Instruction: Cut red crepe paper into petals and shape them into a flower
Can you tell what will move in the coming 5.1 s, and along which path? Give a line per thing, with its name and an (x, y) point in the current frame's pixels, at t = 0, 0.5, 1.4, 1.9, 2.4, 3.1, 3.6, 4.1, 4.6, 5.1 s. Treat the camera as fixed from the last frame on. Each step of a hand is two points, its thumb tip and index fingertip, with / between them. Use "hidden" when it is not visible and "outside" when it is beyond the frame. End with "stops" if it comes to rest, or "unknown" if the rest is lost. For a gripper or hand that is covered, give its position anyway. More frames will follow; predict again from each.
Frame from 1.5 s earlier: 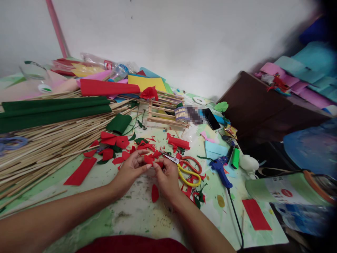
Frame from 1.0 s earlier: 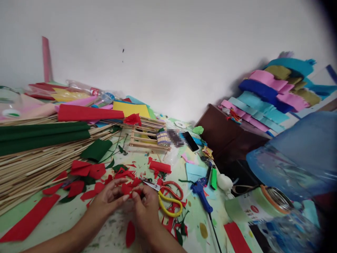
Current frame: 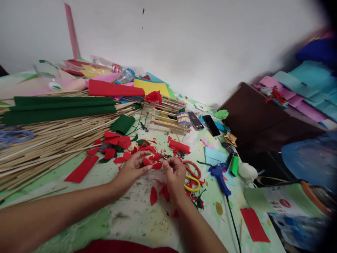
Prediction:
right hand: (164, 160)/(164, 166) (156, 165)/(156, 164) (156, 166)/(156, 173) (156, 166)/(156, 171) (157, 166)/(157, 171) (158, 167)/(157, 172) (162, 164)/(160, 172) (157, 167)/(156, 169) stops

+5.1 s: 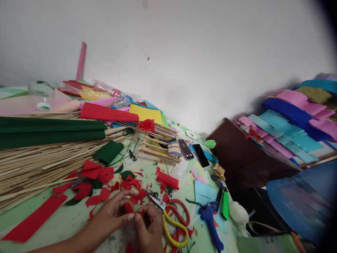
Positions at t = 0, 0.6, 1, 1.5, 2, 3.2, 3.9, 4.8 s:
right hand: (138, 215)/(138, 217) (138, 216)/(138, 216) (139, 214)/(138, 214) (138, 213)/(136, 218) (139, 212)/(136, 219) (151, 204)/(148, 209) (138, 211)/(137, 217) (138, 214)/(137, 220)

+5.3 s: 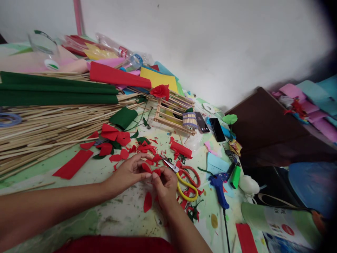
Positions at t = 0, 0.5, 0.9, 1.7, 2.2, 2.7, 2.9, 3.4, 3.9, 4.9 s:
left hand: (153, 174)/(152, 159) (152, 175)/(151, 160) (151, 175)/(151, 160) (151, 170)/(150, 158) (151, 173)/(149, 171) (151, 175)/(149, 173) (151, 174)/(148, 172) (151, 173)/(149, 166) stops

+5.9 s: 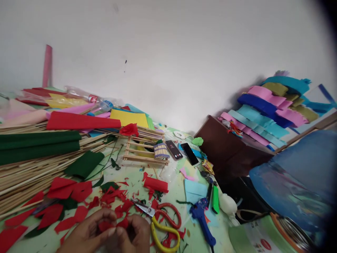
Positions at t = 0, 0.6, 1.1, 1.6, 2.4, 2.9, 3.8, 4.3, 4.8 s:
left hand: (116, 226)/(114, 219) (119, 225)/(115, 225) (120, 229)/(113, 229) (119, 229)/(115, 222) (116, 224)/(115, 215) (116, 226)/(116, 213) (116, 227)/(117, 213) (116, 225)/(116, 209) (117, 227)/(117, 209)

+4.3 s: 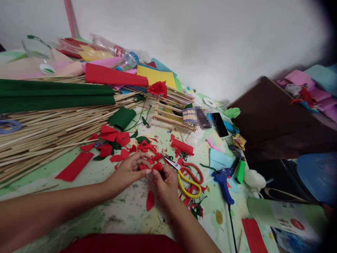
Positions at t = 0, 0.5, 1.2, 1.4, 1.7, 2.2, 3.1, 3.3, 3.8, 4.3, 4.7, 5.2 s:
left hand: (151, 169)/(150, 158) (152, 171)/(150, 159) (152, 168)/(150, 157) (151, 168)/(150, 157) (152, 169)/(150, 157) (152, 170)/(150, 157) (155, 175)/(154, 171) (154, 169)/(153, 171) (153, 168)/(151, 171) (154, 170)/(150, 173) (154, 170)/(152, 168) (151, 168)/(149, 168)

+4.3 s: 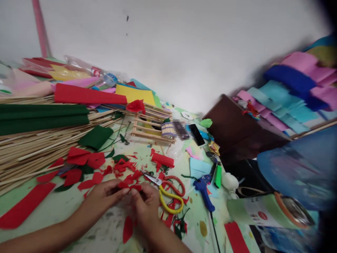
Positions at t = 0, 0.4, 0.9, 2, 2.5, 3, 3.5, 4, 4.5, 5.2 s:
left hand: (132, 189)/(128, 193) (131, 189)/(130, 188) (129, 187)/(127, 187) (130, 190)/(127, 188) (129, 189)/(128, 186) (129, 188)/(128, 188) (128, 187)/(127, 180) (129, 189)/(129, 175) stops
right hand: (133, 189)/(128, 194) (133, 191)/(130, 193) (131, 190)/(127, 197) (132, 190)/(129, 195) (132, 190)/(127, 193) (132, 190)/(128, 192) (134, 188)/(132, 193) (137, 185)/(135, 191) (143, 184)/(141, 187) (137, 188)/(136, 191)

